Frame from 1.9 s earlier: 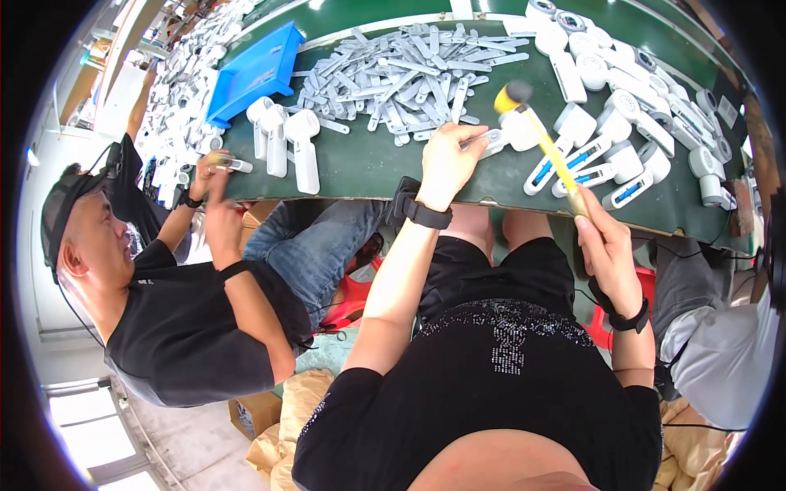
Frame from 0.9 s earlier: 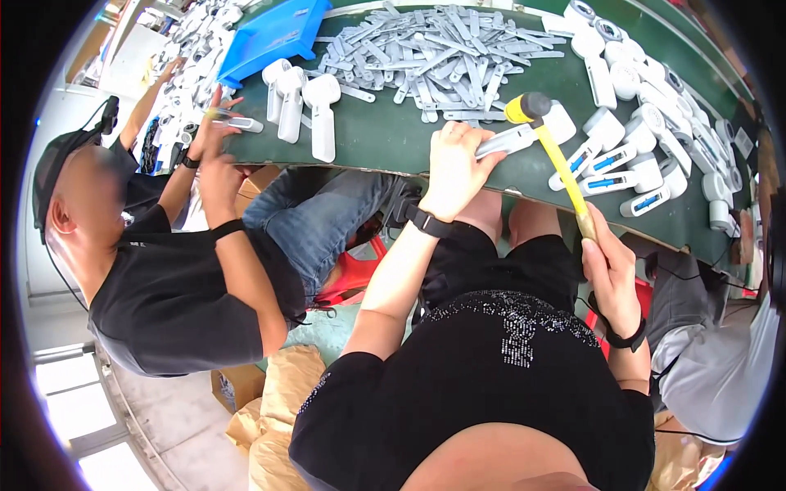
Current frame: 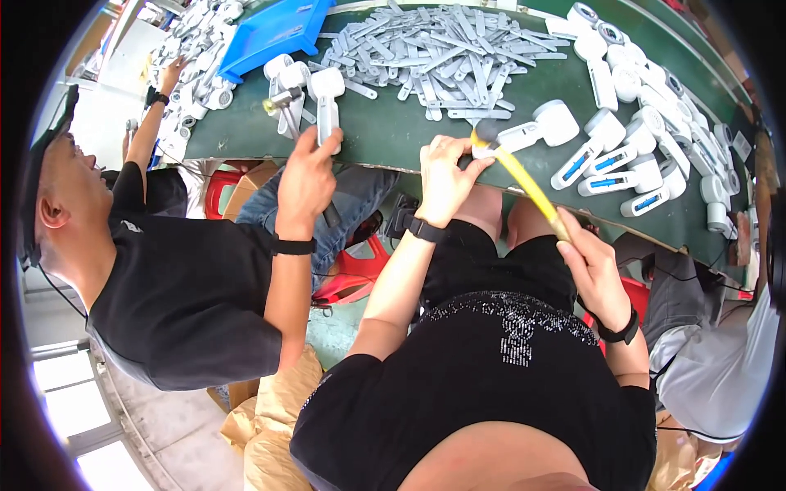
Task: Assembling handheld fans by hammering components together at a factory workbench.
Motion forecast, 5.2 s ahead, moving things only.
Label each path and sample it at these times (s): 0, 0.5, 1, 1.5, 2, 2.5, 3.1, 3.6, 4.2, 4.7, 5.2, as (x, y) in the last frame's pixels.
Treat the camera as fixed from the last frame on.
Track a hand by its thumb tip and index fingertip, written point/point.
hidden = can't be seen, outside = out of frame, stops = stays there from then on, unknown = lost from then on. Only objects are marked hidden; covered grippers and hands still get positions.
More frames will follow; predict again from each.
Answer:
yellow mallet with black tip: (516, 168) (550, 167) (624, 177) (623, 170) (614, 168) (605, 166) (610, 170) (608, 172) (549, 166) (598, 170) (594, 166)
white handheld fan: (531, 133) (531, 135) (481, 129) (348, 115) stops
white handheld fan: (591, 147) (591, 147) (591, 147) (591, 147) (594, 147) (525, 127) (507, 133) stops
gray plastic cover strip: hidden hidden hidden hidden hidden hidden (454, 95) (498, 135) (512, 133) (501, 131) (501, 133)
left hand: (491, 163)/(478, 149) (492, 163)/(481, 142) (443, 159)/(450, 136) (370, 122)/(355, 107) (578, 159)/(576, 136) (497, 144)/(502, 133) (436, 97)/(436, 94) (499, 141)/(493, 128) (505, 148)/(512, 135) (490, 140)/(495, 120) (489, 140)/(497, 122)
right hand: (561, 245)/(560, 208) (579, 244)/(581, 213) (617, 256)/(622, 226) (619, 246)/(623, 219) unknown

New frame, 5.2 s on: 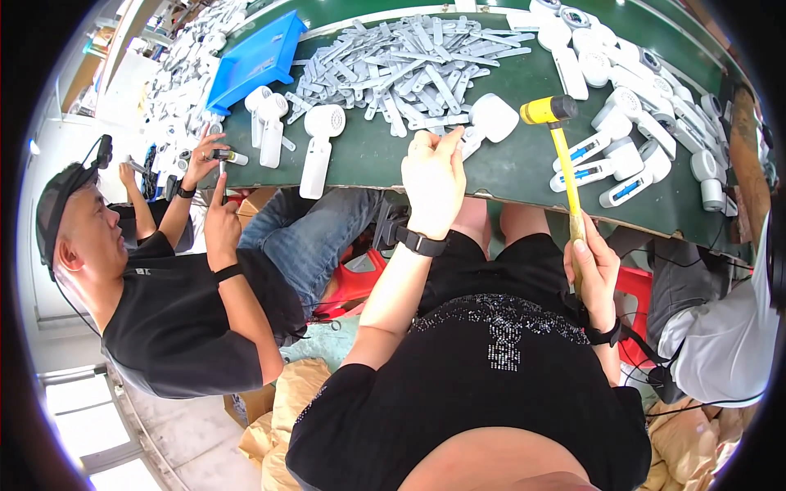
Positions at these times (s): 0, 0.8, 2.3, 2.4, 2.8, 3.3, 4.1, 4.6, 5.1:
yellow mallet with black tip: (564, 160) (517, 150) (488, 175) (488, 175) (485, 172) (469, 190) (489, 187) (588, 167) (626, 156)
white handheld fan: (476, 133) (480, 133) (480, 135) (479, 135) (480, 138) (485, 136) (484, 134) (437, 140) (334, 140)
gray plastic cover strip: (464, 140) (466, 142) (450, 158) (450, 158) (454, 158) (465, 148) (468, 147) hidden hidden
left hand: (454, 149)/(458, 129) (461, 146)/(459, 132) (462, 174)/(449, 159) (462, 174)/(448, 159) (461, 170)/(442, 161) (462, 171)/(445, 158) (463, 171)/(447, 157) (418, 171)/(411, 147) (352, 148)/(336, 133)
right hand: (576, 240)/(576, 207) (561, 212)/(556, 179) (538, 238)/(532, 206) (540, 238)/(534, 205) (536, 243)/(529, 205) (529, 249)/(520, 213) (544, 246)/(535, 215) (592, 243)/(594, 209) (619, 237)/(622, 207)

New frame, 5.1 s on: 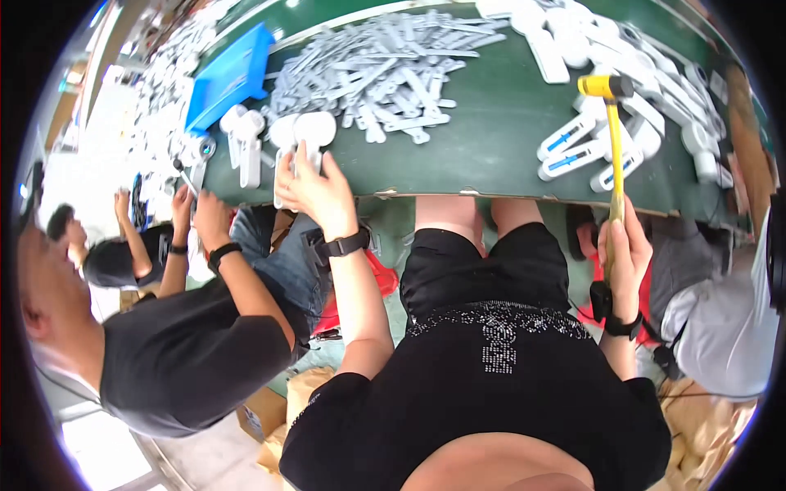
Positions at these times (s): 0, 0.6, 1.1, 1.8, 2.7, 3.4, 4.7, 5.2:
yellow mallet with black tip: (615, 137) (643, 153) (598, 139) (588, 123) (579, 153) (539, 154) (511, 151) (508, 159)
white handheld fan: (582, 124) (578, 119) (473, 135) stops
gray plastic cover strip: hidden hidden hidden (455, 92) (452, 125) (457, 142) (449, 144) (449, 149)
left hand: (332, 157)/(313, 143) (569, 133)/(565, 115) (422, 126)/(424, 112) (444, 97)/(440, 90) (447, 134)/(450, 109) (458, 145)/(459, 128) (447, 164)/(431, 145) (450, 163)/(435, 145)
right hand: (615, 223)/(616, 191) (628, 228)/(631, 198) (593, 221)/(595, 185) (591, 211)/(588, 176) (585, 240)/(583, 204) (569, 234)/(565, 199) (564, 233)/(560, 195) (558, 239)/(554, 203)

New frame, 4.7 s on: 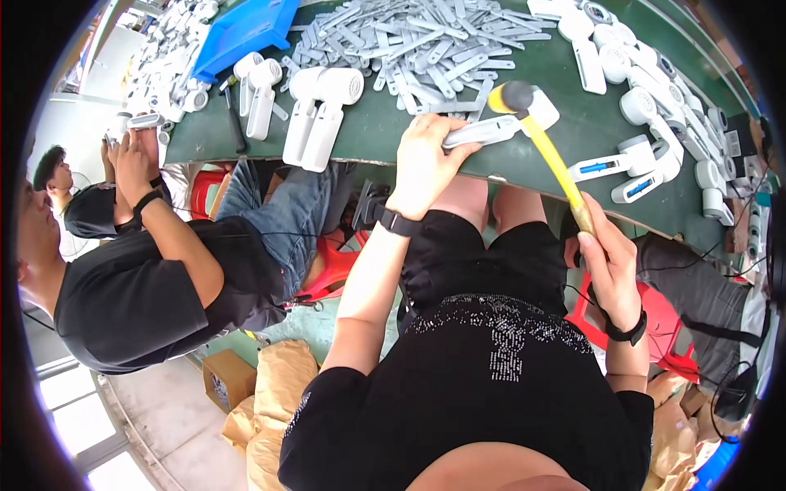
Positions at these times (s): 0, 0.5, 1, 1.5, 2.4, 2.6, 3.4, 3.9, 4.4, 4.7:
yellow mallet with black tip: (545, 147) (539, 155) (512, 159) (492, 166) (538, 154) (546, 151) (583, 159) (616, 163) (650, 177) (640, 184)
white handheld fan: (507, 124) (506, 129) (507, 127) (506, 122) (497, 125) (499, 128) (469, 130) (346, 111) (341, 106) (341, 106)
white handheld fan: (618, 162) (618, 162) (618, 162) (618, 162) (618, 162) (618, 162) (618, 162) (618, 162) (619, 159) (571, 142)
left hand: (474, 149)/(461, 128) (477, 149)/(465, 128) (476, 151)/(464, 133) (474, 148)/(458, 131) (482, 147)/(469, 132) (482, 150)/(470, 134) (444, 155)/(450, 132) (343, 134)/(331, 121) (592, 176)/(593, 147) (544, 161)/(546, 137)
right hand: (585, 236)/(586, 198) (577, 240)/(577, 205) (555, 237)/(554, 202) (541, 239)/(538, 203) (572, 229)/(568, 197) (566, 232)/(563, 199) (590, 241)/(594, 208) (612, 237)/(617, 211) (629, 248)/(638, 223) (621, 252)/(629, 227)

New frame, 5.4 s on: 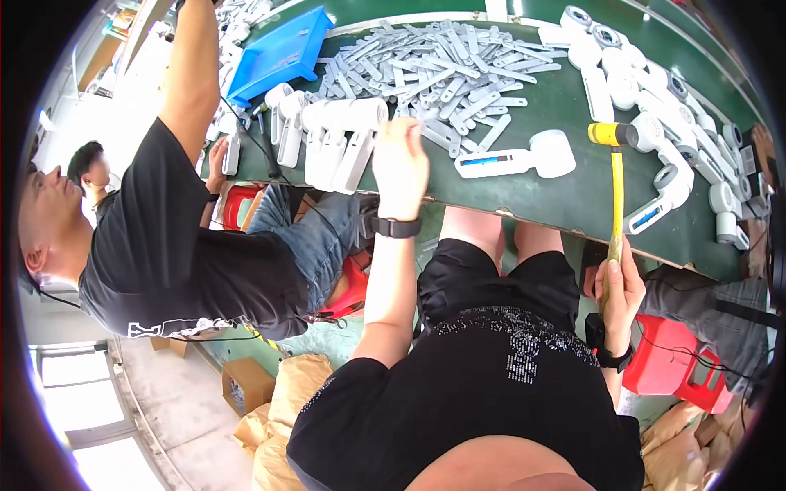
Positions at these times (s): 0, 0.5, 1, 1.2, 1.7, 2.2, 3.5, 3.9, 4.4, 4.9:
yellow mallet with black tip: (618, 182) (605, 185) (572, 177) (570, 177) (561, 185) (567, 182) (524, 196) (520, 192) (511, 202) (571, 184)
gray plastic cover strip: (411, 125) (500, 152) (506, 158) (504, 158) (507, 160) (508, 161) (493, 170) (499, 169) (507, 163) (505, 165)
left hand: (415, 132)/(414, 126) (501, 153)/(508, 141) (502, 160)/(508, 149) (506, 161)/(507, 148) (506, 167)/(508, 155) (505, 167)/(508, 154) (493, 184)/(475, 149) (493, 184)/(476, 150) (493, 187)/(476, 152) (497, 182)/(487, 146)
right hand: (611, 260)/(617, 231) (603, 267)/(610, 235) (589, 264)/(592, 228) (591, 258)/(594, 223) (584, 262)/(587, 229) (592, 257)/(594, 225) (565, 269)/(566, 235) (553, 271)/(553, 235) (555, 274)/(555, 238) (593, 259)/(597, 225)

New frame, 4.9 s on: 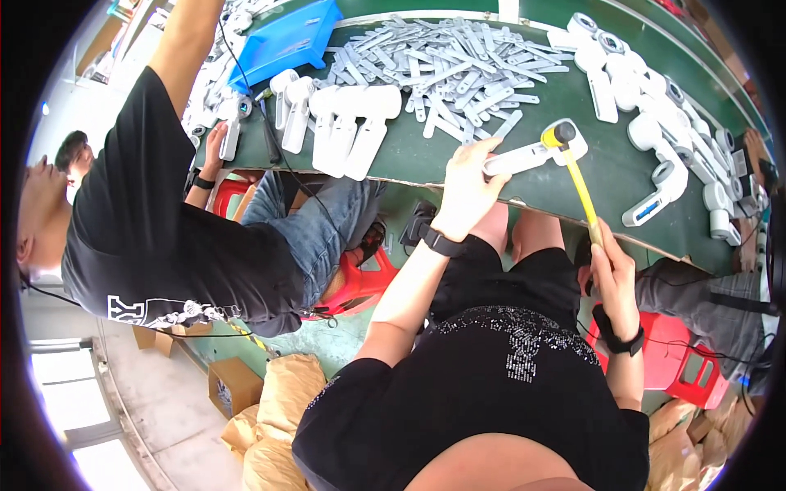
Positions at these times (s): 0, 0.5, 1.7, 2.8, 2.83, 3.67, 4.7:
yellow mallet with black tip: (577, 178) (687, 210) (597, 186) (601, 185) (599, 186) (570, 174) (565, 176)
white handheld fan: (540, 152) (399, 141) (384, 138) stops
white handheld fan: (661, 198) (661, 198) (661, 198) (534, 151) stops
gray plastic cover strip: hidden hidden (510, 99) (512, 150) (511, 150) (514, 155) (514, 160)
left hand: (506, 175)/(498, 139) (396, 174)/(388, 147) (510, 106)/(504, 96) (517, 163)/(513, 143) (516, 161)/(513, 141) (516, 159)/(516, 145) (515, 163)/(519, 148)
right hand: (599, 249)/(602, 217) (669, 266)/(678, 249) (600, 256)/(604, 231) (604, 260)/(607, 234) (604, 260)/(606, 234) (593, 249)/(594, 217) (597, 246)/(597, 215)

